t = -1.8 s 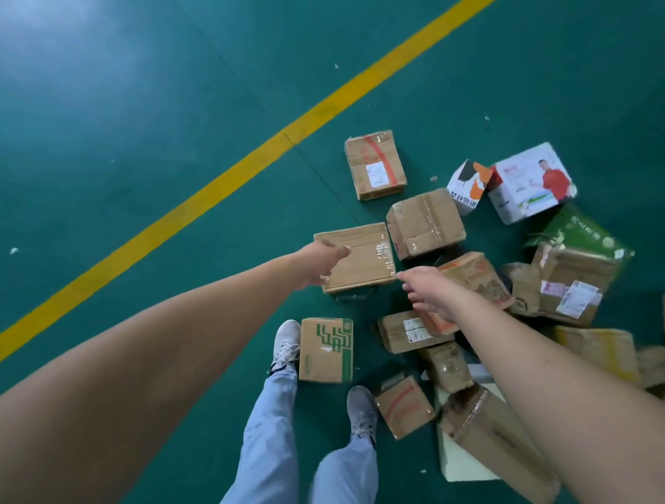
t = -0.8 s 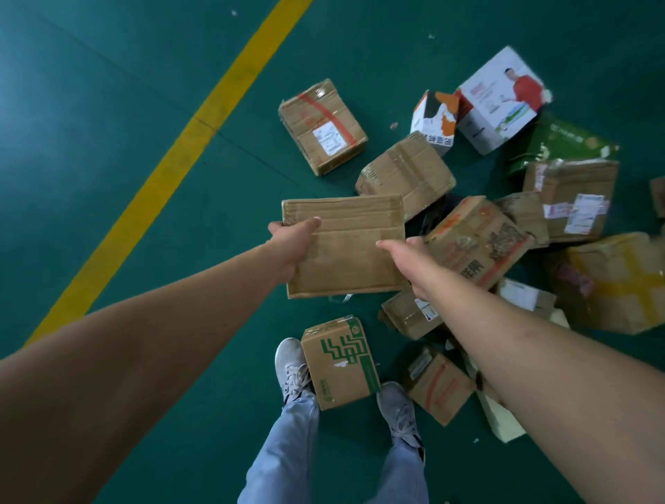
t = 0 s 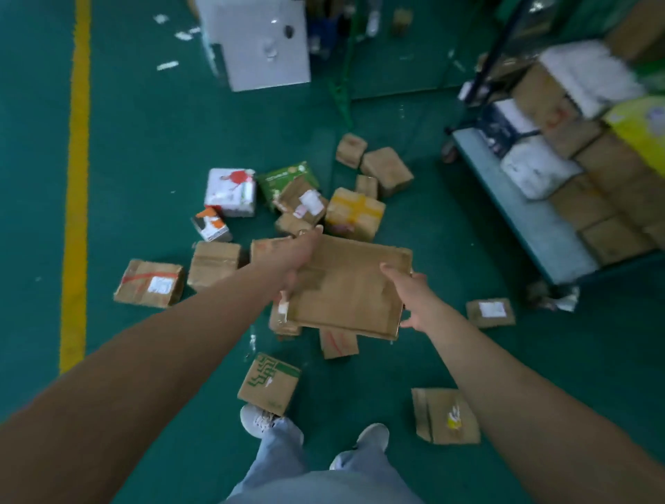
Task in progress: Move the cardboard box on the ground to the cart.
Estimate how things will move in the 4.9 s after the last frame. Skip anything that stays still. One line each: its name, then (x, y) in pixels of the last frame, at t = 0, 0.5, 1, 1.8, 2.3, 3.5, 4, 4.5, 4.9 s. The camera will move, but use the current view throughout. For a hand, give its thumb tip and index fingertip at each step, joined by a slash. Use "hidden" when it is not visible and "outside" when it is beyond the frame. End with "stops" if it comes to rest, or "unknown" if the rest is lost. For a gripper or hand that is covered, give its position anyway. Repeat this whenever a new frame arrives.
plain rectangular cardboard box: (348, 286) (586, 301) outside outside outside outside outside outside outside
left hand: (328, 225)/(322, 252) outside/(602, 257) outside outside outside outside outside outside outside
right hand: (384, 266)/(408, 276) outside outside outside outside outside outside outside outside

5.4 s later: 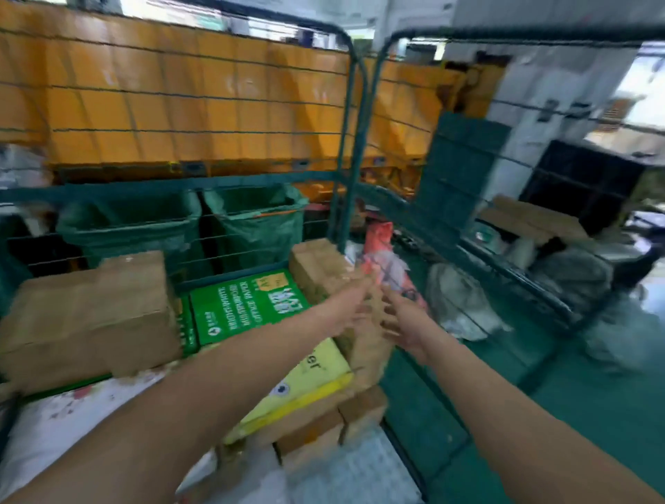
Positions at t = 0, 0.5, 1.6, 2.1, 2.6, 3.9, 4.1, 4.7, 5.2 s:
left hand: (378, 274)/(383, 294) outside outside outside unknown
right hand: (381, 283)/(372, 300) outside/(664, 381) outside outside unknown

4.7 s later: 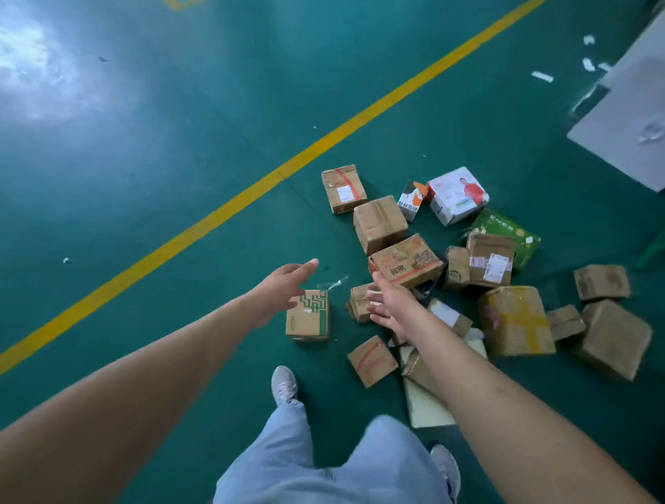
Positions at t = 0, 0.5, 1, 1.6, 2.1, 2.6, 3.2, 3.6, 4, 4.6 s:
taped cardboard box with red side print: (380, 223) (380, 223) (380, 223) (380, 223) (383, 221) (384, 190) (406, 170) (376, 328) outside outside
left hand: (313, 259)/(309, 269) (304, 211)/(298, 226) (364, 174)/(351, 188) (371, 195)/(361, 196) (372, 210)/(364, 209) (383, 174)/(376, 172) (404, 116)/(408, 138) (366, 271)/(393, 263) outside/(414, 485) outside
right hand: (372, 275)/(365, 290) (364, 251)/(353, 265) (394, 227)/(384, 237) (380, 222)/(377, 230) (374, 227)/(379, 242) (391, 190)/(397, 204) (399, 176)/(405, 197) (339, 355)/(340, 399) outside outside

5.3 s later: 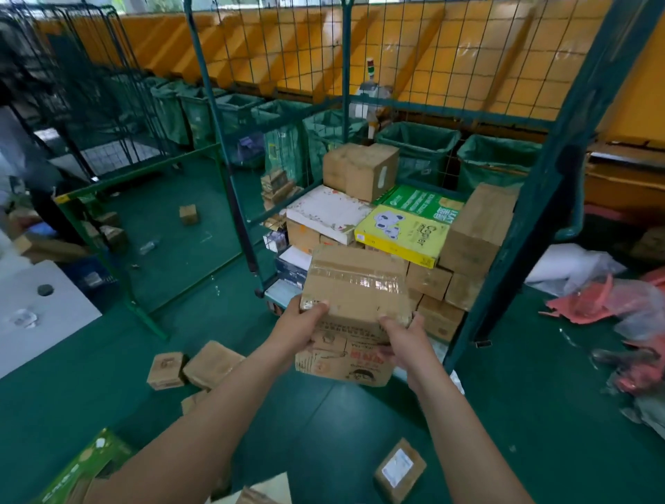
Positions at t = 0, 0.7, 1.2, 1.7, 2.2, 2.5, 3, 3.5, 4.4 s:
taped cardboard box with red side print: (353, 312) (388, 224) (360, 186) (377, 166) (402, 151) (404, 152) (404, 154) (403, 147) hidden
left hand: (327, 298)/(319, 295) (367, 216)/(361, 216) (343, 183)/(342, 183) (362, 167)/(364, 166) (388, 152)/(384, 153) (396, 157)/(394, 150) (396, 165)/(395, 158) (380, 154)/(378, 151) (237, 199)/(233, 204)
right hand: (383, 312)/(401, 309) (408, 231)/(422, 231) (375, 194)/(389, 195) (388, 178)/(397, 179) (410, 163)/(418, 164) (411, 162)/(417, 163) (411, 166)/(423, 164) (393, 156)/(407, 161) (244, 191)/(244, 196)

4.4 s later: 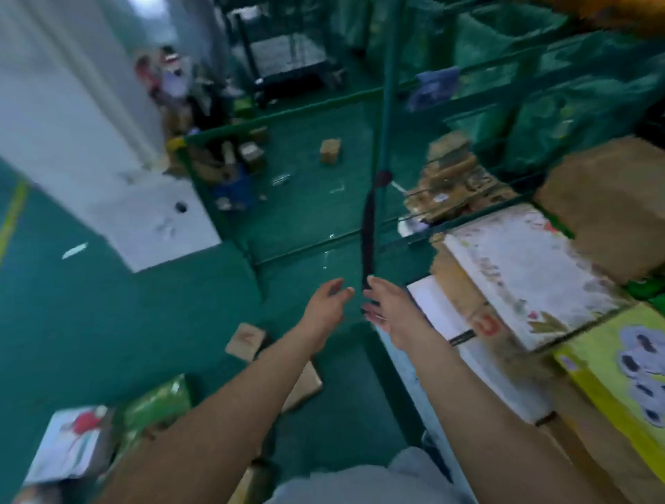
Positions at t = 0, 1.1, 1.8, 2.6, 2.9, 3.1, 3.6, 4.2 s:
left hand: (350, 289)/(343, 282) (121, 480)/(120, 481) outside outside outside outside outside outside
right hand: (368, 281)/(366, 284) (141, 387)/(148, 394) outside outside outside outside outside outside

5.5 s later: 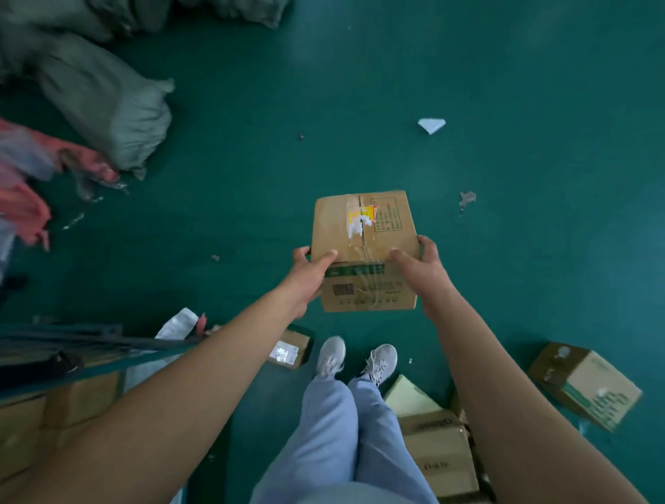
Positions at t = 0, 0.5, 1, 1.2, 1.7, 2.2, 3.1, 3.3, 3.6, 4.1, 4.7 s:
small cardboard box with torn yellow sticker: (366, 249) (220, 359) outside outside outside outside outside outside outside outside outside
left hand: (334, 252)/(314, 250) (110, 411)/(125, 394) outside outside outside outside outside outside outside outside outside
right hand: (393, 250)/(416, 235) (184, 359)/(227, 318) outside outside outside outside outside outside outside outside outside

